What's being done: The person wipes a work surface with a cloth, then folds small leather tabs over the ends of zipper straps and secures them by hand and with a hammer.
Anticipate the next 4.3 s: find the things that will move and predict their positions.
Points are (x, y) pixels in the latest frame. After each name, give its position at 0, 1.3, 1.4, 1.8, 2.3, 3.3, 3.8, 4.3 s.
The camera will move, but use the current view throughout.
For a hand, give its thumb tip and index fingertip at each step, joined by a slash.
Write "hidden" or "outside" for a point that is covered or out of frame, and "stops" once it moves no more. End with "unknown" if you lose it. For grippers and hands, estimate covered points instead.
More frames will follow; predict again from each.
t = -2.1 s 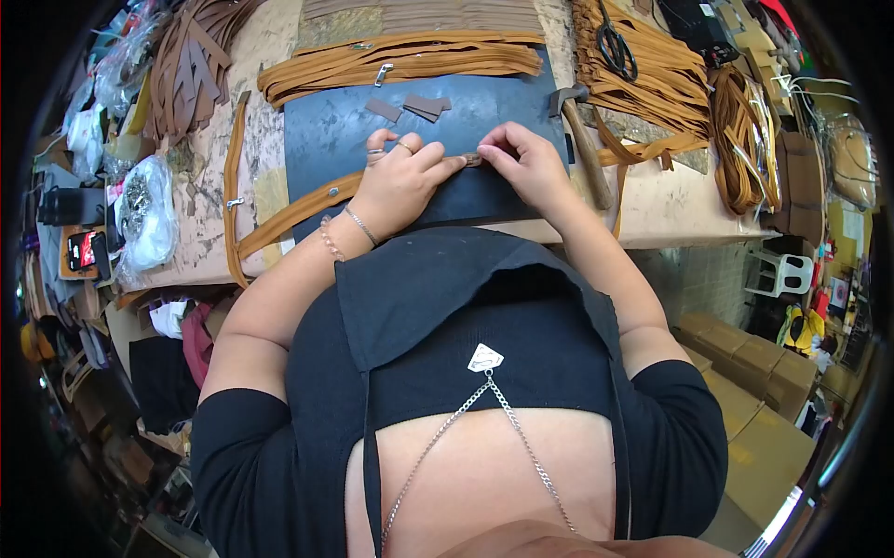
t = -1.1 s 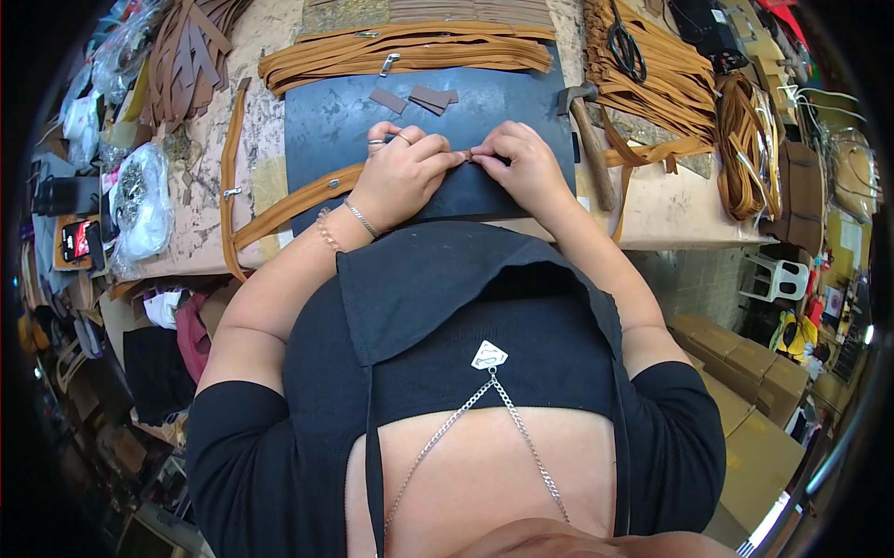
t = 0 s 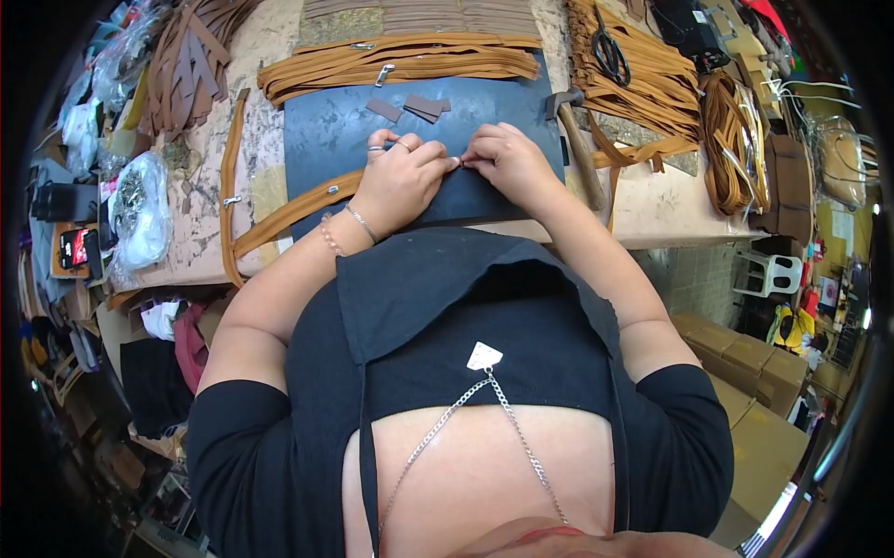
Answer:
wooden-handled hammer: (577, 139) (567, 158) (532, 191) (530, 194) (587, 150) (579, 143) stops
tan zipper strap: (330, 193) (345, 195) (346, 196) (347, 195) (349, 193) (323, 215) (105, 345) (237, 102)
small brown leather tab: (462, 162) (479, 177) (479, 177) (477, 179) (484, 173) (468, 178) hidden (243, 88)
left hand: (443, 172)/(450, 165) (451, 179)/(458, 175) (450, 178)/(448, 176) (452, 178)/(444, 178) (470, 179)/(467, 172) (454, 192)/(445, 184) (47, 270)/(61, 230) (245, 107)/(231, 98)
right hand: (471, 164)/(471, 159) (556, 197)/(559, 163) (539, 228)/(541, 184) (531, 227)/(536, 180) (580, 179)/(594, 138) (473, 181)/(466, 157) (468, 177)/(459, 158) (469, 174)/(462, 165)

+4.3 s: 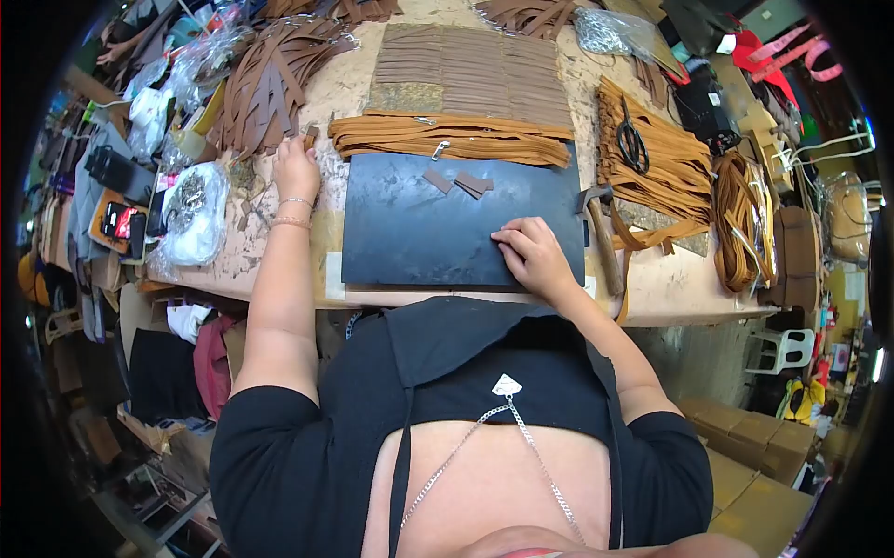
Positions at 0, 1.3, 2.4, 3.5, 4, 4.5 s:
tan zipper strap: (309, 144) (295, 208) stops
tan zipper strap: hidden (489, 131) (434, 252) (434, 252) (420, 254) (403, 251)
small brown leather tab: (471, 184) hidden (469, 183) (490, 195) (564, 216) (516, 247)
left hand: (312, 150)/(300, 138) (495, 139)/(492, 116) (381, 197)/(372, 179) (486, 195)/(486, 190) (516, 264)/(533, 241) (489, 266)/(509, 254)
right hand: (503, 247)/(498, 238) (512, 147)/(508, 111) (475, 197)/(482, 184) (493, 200)/(495, 197) (559, 223)/(566, 218) (526, 245)/(532, 243)

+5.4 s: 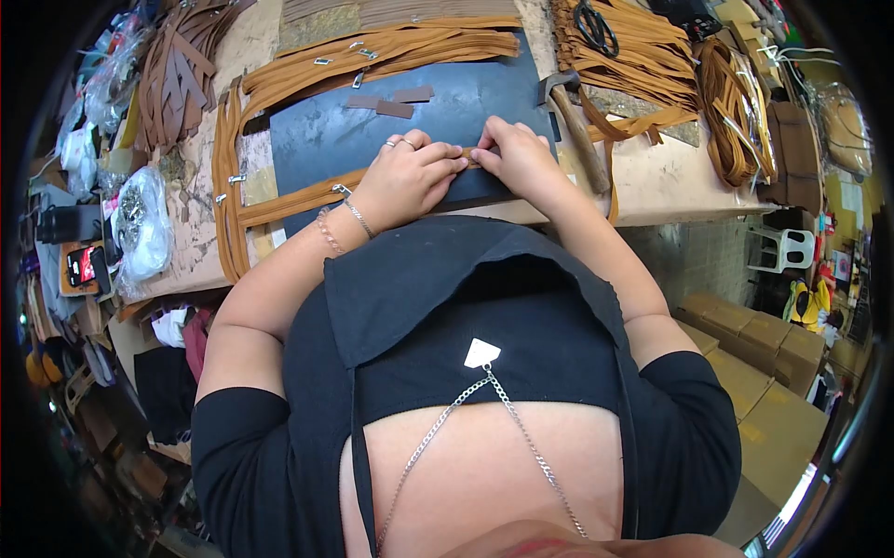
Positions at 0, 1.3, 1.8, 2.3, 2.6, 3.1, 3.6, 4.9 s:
wooden-handled hammer: (573, 123) (573, 123) (573, 123) (573, 123) (573, 123) (573, 123) (573, 123) (515, 170)
left hand: (446, 180)/(462, 162) (451, 158)/(455, 138) (449, 160)/(456, 150) (437, 164)/(465, 156) (438, 165)/(463, 155) (442, 163)/(452, 155) (453, 154)/(452, 149) (445, 162)/(441, 151)
right hand: (475, 159)/(484, 148) (474, 154)/(483, 149) (477, 154)/(477, 149) (496, 152)/(496, 140) (480, 146)/(476, 136) (472, 154)/(476, 148) (472, 155)/(476, 151) (527, 209)/(526, 166)

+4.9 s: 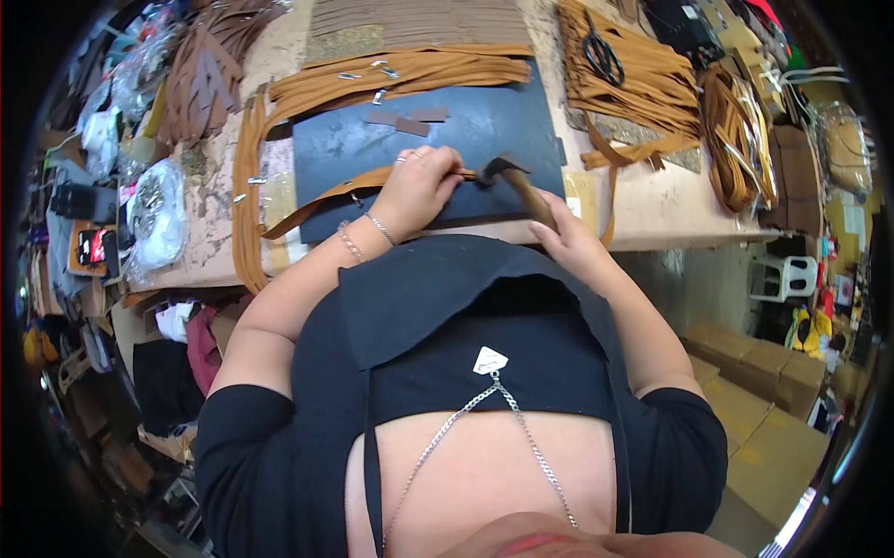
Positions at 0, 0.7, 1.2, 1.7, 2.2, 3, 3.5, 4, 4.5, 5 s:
wooden-handled hammer: (522, 188) (566, 127) (573, 142) stops
tan zipper strap: (358, 183) (235, 187) (241, 182) stops
tan zipper strap: hidden hidden (425, 48) (387, 66) (345, 171) (356, 172) (358, 173) (362, 184) stops
small brown leather tab: (471, 174) (212, 73) hidden hidden hidden hidden hidden hidden hidden hidden
small brown leather tab: (412, 127) (412, 127) (412, 127) (412, 127) (405, 125) (473, 156) (467, 154) (469, 165) stops
left hand: (457, 180)/(454, 169) (218, 115)/(208, 107) (423, 51)/(419, 42) (321, 74)/(336, 56) (389, 191)/(400, 168) (456, 175)/(463, 165) (460, 159)/(462, 140) (459, 175)/(454, 171) (462, 166)/(462, 151) (458, 174)/(459, 165)
right hand: (532, 227)/(533, 187) (571, 162)/(572, 130) (440, 85)/(437, 46) (473, 95)/(458, 84) (411, 132)/(410, 122) (479, 153)/(484, 150) (476, 154)/(484, 147) (478, 178)/(486, 169) (480, 170)/(486, 163) (482, 174)/(477, 163)

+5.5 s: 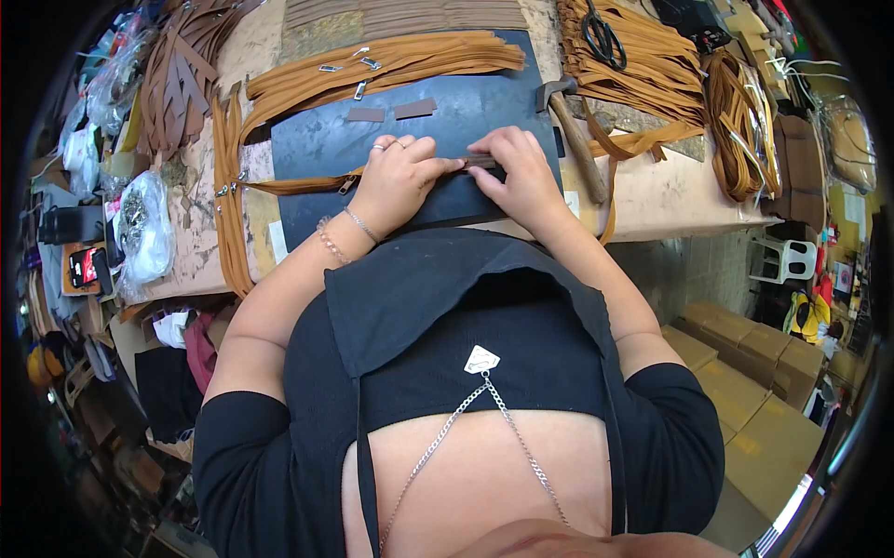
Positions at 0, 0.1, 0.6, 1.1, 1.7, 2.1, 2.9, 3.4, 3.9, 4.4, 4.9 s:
small brown leather tab: (478, 162) (470, 162) (463, 162) (477, 163) (473, 166) (459, 165) (466, 162) (458, 163) (465, 160) (462, 162) (458, 163)
right hand: (477, 168)/(479, 154) (470, 169)/(471, 159) (472, 168)/(470, 161) (496, 164)/(499, 151) (491, 157)/(482, 152) (475, 171)/(470, 159) (476, 159)/(477, 150) (473, 166)/(468, 157) (465, 168)/(466, 154) (470, 158)/(473, 147) (473, 160)/(460, 150)

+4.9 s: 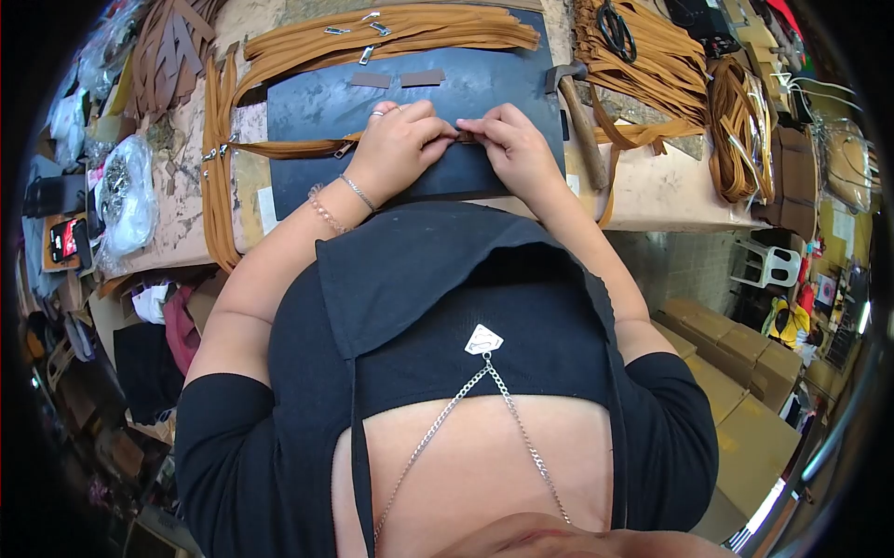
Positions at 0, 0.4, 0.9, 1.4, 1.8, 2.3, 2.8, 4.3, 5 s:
wooden-handled hammer: (578, 117) (578, 117) (578, 117) (594, 109) (558, 155) (575, 104) (580, 124) stops
tan zipper strap: (341, 146) (341, 147) (343, 146) (344, 155) (344, 154) (231, 134) (217, 151) (226, 87) (199, 130)
small brown leather tab: (465, 135) (463, 137) (469, 136) (476, 141) (476, 141) (240, 25) (220, 47) hidden hidden
left hand: (443, 140)/(451, 133) (445, 141)/(449, 134) (462, 142)/(450, 139) (447, 144)/(453, 140) (444, 142)/(438, 138) (215, 145)/(226, 132) (214, 83)/(202, 61) (225, 48)/(208, 52) (423, 29)/(411, 19)
right hand: (479, 134)/(467, 124) (475, 138)/(478, 131) (483, 140)/(487, 138) (588, 138)/(608, 107) (539, 194)/(552, 149) (578, 152)/(581, 115) (526, 118)/(524, 85) (480, 127)/(479, 99) (458, 124)/(453, 96)

